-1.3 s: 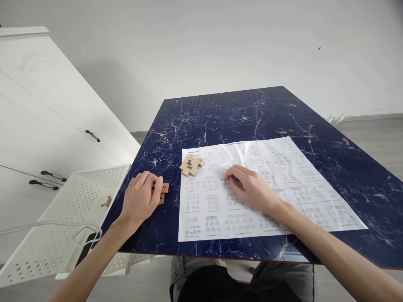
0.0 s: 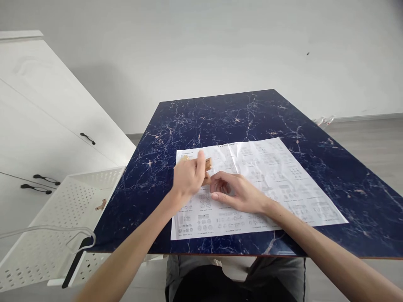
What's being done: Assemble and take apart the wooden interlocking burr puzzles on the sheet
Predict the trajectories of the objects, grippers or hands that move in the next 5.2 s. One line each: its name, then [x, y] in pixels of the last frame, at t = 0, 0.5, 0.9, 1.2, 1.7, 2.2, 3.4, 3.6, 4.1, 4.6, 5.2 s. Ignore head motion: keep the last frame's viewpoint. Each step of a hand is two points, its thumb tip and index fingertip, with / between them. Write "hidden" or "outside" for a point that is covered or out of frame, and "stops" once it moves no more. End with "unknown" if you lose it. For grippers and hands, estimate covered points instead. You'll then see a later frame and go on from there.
flat wooden piece with oval slot: [207, 166] [216, 157] [215, 159] [215, 160] [213, 159] [210, 157] [221, 153] [220, 150] [214, 150] [216, 151] [224, 154]
flat wooden piece with side notch: hidden [219, 173] [231, 160] [240, 156] [241, 155] [229, 152] [224, 162] [222, 160] [220, 159] [220, 160] [213, 157]
flat wooden piece with notched slot: hidden hidden hidden [223, 159] [220, 169] stops
left hand: [205, 152]/[199, 181] [221, 145]/[223, 169] unknown
right hand: [211, 192]/[214, 191] [222, 170]/[228, 180] [236, 156]/[235, 166] [241, 151]/[238, 160] [239, 152]/[241, 158] [233, 149]/[231, 159] [223, 162]/[222, 171] [226, 156]/[222, 168] [225, 160]/[227, 175] [224, 162]/[229, 178] [222, 162]/[227, 178]

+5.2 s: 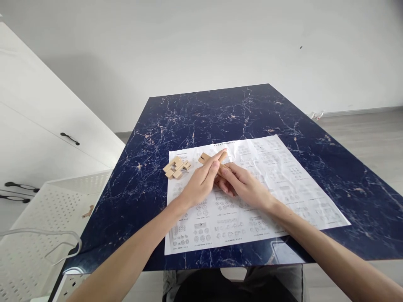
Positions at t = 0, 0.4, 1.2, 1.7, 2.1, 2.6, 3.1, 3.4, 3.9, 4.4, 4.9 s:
flat wooden piece with oval slot: [222, 157] [223, 156] [220, 171] [220, 170] [220, 171] [223, 175] [226, 173] [223, 175] [219, 179] [207, 169] [209, 172]
flat wooden piece with side notch: [209, 161] [219, 155] [238, 176] [241, 174] [232, 165] [228, 164] [231, 162] [228, 164] [226, 168] [211, 158] [213, 160]
left hand: [220, 160]/[229, 152] [205, 153]/[210, 140] [233, 179]/[241, 169] [235, 177]/[241, 172] [229, 172]/[232, 162] [225, 170]/[228, 161] [216, 159]/[225, 152] [220, 158]/[229, 160] [219, 157]/[219, 174] [202, 151]/[204, 164] [206, 150]/[206, 166]
right hand: [220, 166]/[226, 183] [228, 159]/[229, 172] [233, 171]/[233, 185] [231, 167]/[227, 182] [240, 152]/[230, 173] [229, 169]/[231, 164] [231, 165]/[232, 164] [228, 168]/[228, 167] [223, 172]/[224, 169] [221, 176]/[222, 165] [215, 185]/[228, 182]

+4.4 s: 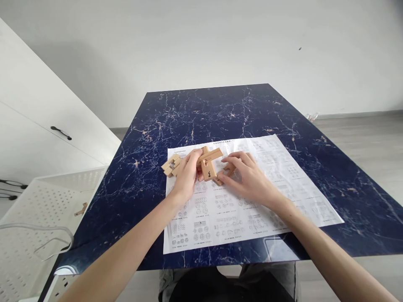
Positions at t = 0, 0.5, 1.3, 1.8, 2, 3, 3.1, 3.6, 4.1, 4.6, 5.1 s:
flat wooden piece with oval slot: [207, 167] [209, 170] [211, 172] [215, 183] [214, 183] [219, 184] [221, 183] [221, 184] [215, 179] [256, 149] [275, 145]
flat wooden piece with side notch: [211, 156] [214, 158] [218, 162] [216, 169] [215, 170] [228, 170] [231, 169] [228, 166] [223, 168] [256, 149] [276, 143]
flat wooden piece with notched slot: [224, 174] [224, 178] [236, 156] [231, 167] [230, 167] [215, 171] [217, 172] [215, 173] [210, 173] [256, 148] [274, 146]
left hand: [203, 148]/[204, 162] [207, 148]/[206, 164] [215, 150]/[217, 166] [221, 156]/[222, 168] [220, 155]/[220, 169] [216, 152]/[218, 171] [219, 153]/[220, 172] [218, 153]/[218, 168] [216, 150]/[216, 165] [213, 153]/[219, 159] [228, 170]/[228, 176]
right hand: [221, 174]/[222, 164] [214, 183]/[228, 180] [241, 154]/[235, 167] [237, 164]/[222, 162] [239, 160]/[222, 161] [226, 168]/[226, 164] [227, 167]/[225, 165] [227, 166]/[234, 172] [224, 169]/[230, 175] [266, 142]/[268, 151] [279, 175]/[278, 167]

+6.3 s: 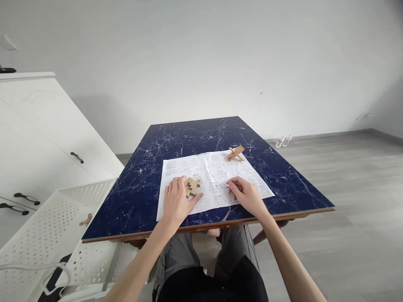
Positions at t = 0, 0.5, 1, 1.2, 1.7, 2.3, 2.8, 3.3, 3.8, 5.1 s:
pale notched wooden block: [188, 185] [187, 189] [184, 193] [184, 193] [183, 193] [185, 193] [181, 194] [181, 193] [177, 190] [179, 189]
pale notched wooden block: [196, 187] [198, 189] [198, 192] [201, 192] [201, 192] [200, 193] [199, 196] [199, 195] [202, 192] [186, 198]
left hand: [200, 194]/[189, 178] [196, 201]/[191, 177] [190, 203]/[189, 180] [188, 202]/[189, 182] [189, 203]/[189, 183] [190, 201]/[190, 182] [186, 202]/[186, 182] [186, 203]/[184, 182] [180, 197]/[177, 181] [184, 201]/[181, 186]
right hand: [227, 182]/[228, 187] [216, 190]/[214, 186] [197, 198]/[195, 180] [198, 198]/[199, 180] [198, 198]/[196, 178] [198, 199]/[198, 182] [199, 200]/[195, 181] [198, 200]/[195, 182] [199, 195]/[200, 181] [189, 195]/[185, 193]

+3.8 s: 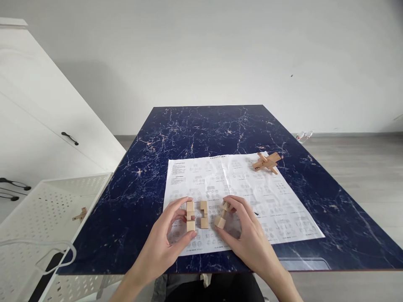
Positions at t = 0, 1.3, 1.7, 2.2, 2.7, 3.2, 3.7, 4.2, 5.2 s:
pale notched wooden block: [190, 216] [194, 217] [196, 227] [197, 230] [198, 234] [199, 235] [195, 225] [189, 208] [190, 207]
pale notched wooden block: [204, 214] [204, 214] [204, 214] [204, 214] [204, 214] [204, 214] [204, 214] [204, 214] [216, 218]
pale notched wooden block: [222, 215] [201, 228] [196, 227] [197, 231] [199, 232] [199, 234] [220, 261] [233, 218] [236, 219]
left hand: [194, 229]/[189, 199] [201, 236]/[195, 208] [201, 243]/[196, 212] [202, 250]/[197, 217] [202, 253]/[198, 221] [204, 260]/[198, 220] [199, 240]/[200, 213] [198, 223]/[197, 192] [223, 225]/[223, 206]
right hand: [219, 223]/[222, 202] [209, 231]/[202, 225] [205, 232]/[204, 223] [207, 234]/[204, 226] [207, 236]/[206, 228] [209, 238]/[205, 231] [229, 248]/[222, 251] [243, 223]/[240, 224] [246, 225]/[242, 222]

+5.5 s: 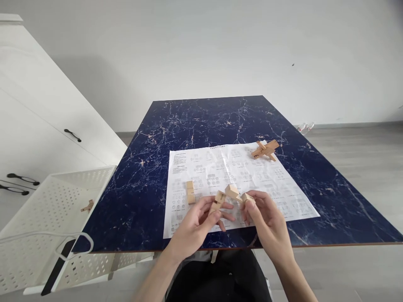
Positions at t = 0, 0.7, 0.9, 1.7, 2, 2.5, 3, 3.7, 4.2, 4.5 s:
pale notched wooden block: [218, 202] [221, 218] [214, 210] [225, 220] [229, 221] [229, 217] [231, 222] [219, 217] [161, 208] [164, 212]
pale notched wooden block: [239, 196] [239, 209] [237, 204] [226, 214] [230, 213] [229, 216] [230, 217] [215, 208] [160, 202] [164, 205]
left hand: [224, 210]/[228, 200] [224, 209]/[222, 215] [215, 201]/[221, 197] [236, 236]/[220, 188] [240, 238]/[225, 192] [243, 236]/[232, 202] [243, 244]/[235, 206] [230, 232]/[222, 204] [174, 215]/[169, 196] [177, 220]/[170, 198]
right hand: [247, 201]/[243, 199] [247, 210]/[242, 205] [246, 206]/[241, 203] [235, 212]/[230, 213] [237, 211]/[234, 213] [235, 215]/[234, 214] [235, 211]/[235, 215] [221, 198]/[229, 215] [197, 209]/[200, 197] [189, 209]/[185, 184]

